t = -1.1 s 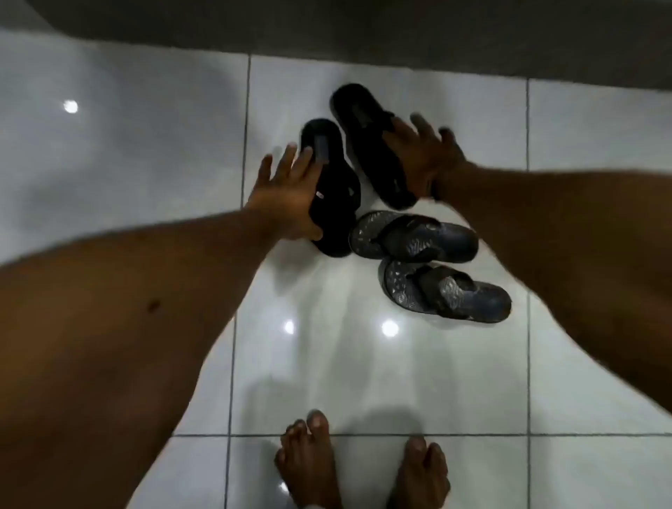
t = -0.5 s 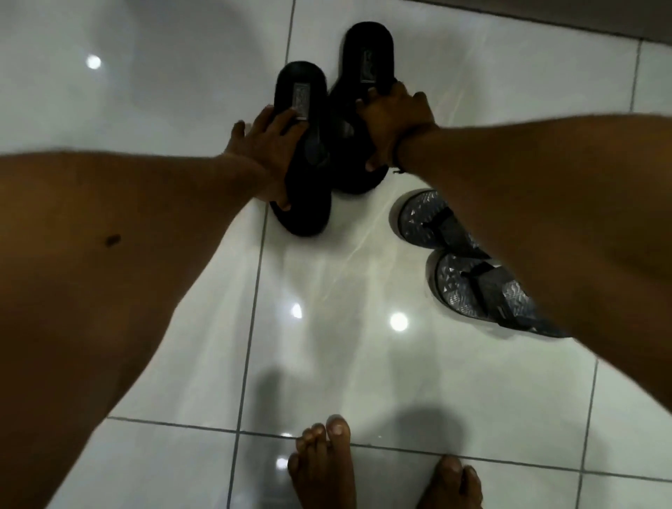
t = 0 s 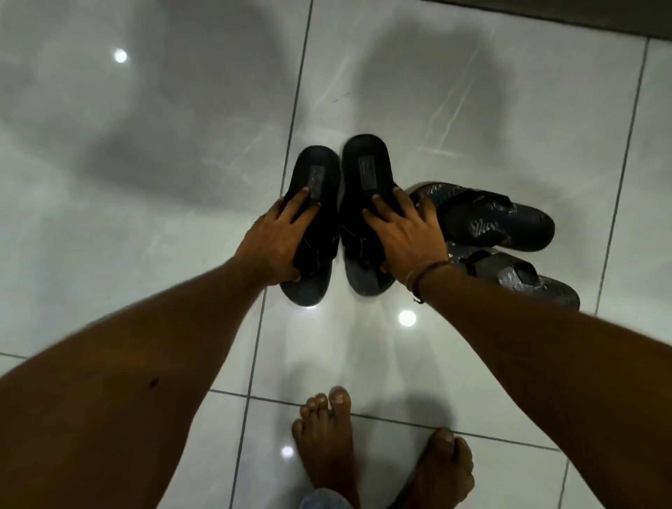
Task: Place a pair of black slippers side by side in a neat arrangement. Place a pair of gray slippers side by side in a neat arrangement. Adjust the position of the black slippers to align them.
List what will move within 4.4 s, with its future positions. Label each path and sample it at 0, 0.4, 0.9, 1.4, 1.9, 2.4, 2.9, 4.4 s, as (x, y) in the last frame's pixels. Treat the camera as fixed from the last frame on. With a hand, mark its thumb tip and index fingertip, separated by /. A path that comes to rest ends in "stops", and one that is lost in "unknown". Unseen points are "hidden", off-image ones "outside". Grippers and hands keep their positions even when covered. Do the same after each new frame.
black slipper: (312, 225) (319, 234) (331, 226) (331, 226) (331, 226) (331, 226) (316, 237) (175, 199)
black slipper: (368, 214) (375, 236) (385, 238) (388, 225) (388, 225) (388, 225) (376, 240) (251, 219)
gray patterned slipper: (481, 218) (481, 218) (481, 218) (492, 215) (487, 257) (494, 257) (487, 248) (487, 248)
gray patterned slipper: (509, 277) (509, 277) (509, 277) (540, 277) (550, 270) (549, 270) (542, 261) (542, 261)
left hand: (304, 283)/(317, 200) (311, 287)/(323, 212) (369, 254)/(413, 181) (451, 251)/(526, 193) (467, 308)/(507, 226) (486, 311)/(513, 223) (314, 291)/(335, 194) (169, 304)/(212, 198)
right hand: (377, 255)/(364, 207) (380, 290)/(378, 229) (478, 313)/(538, 300) (501, 313)/(572, 252) (547, 325)/(552, 225) (543, 329)/(552, 223) (391, 295)/(387, 198) (285, 389)/(308, 274)

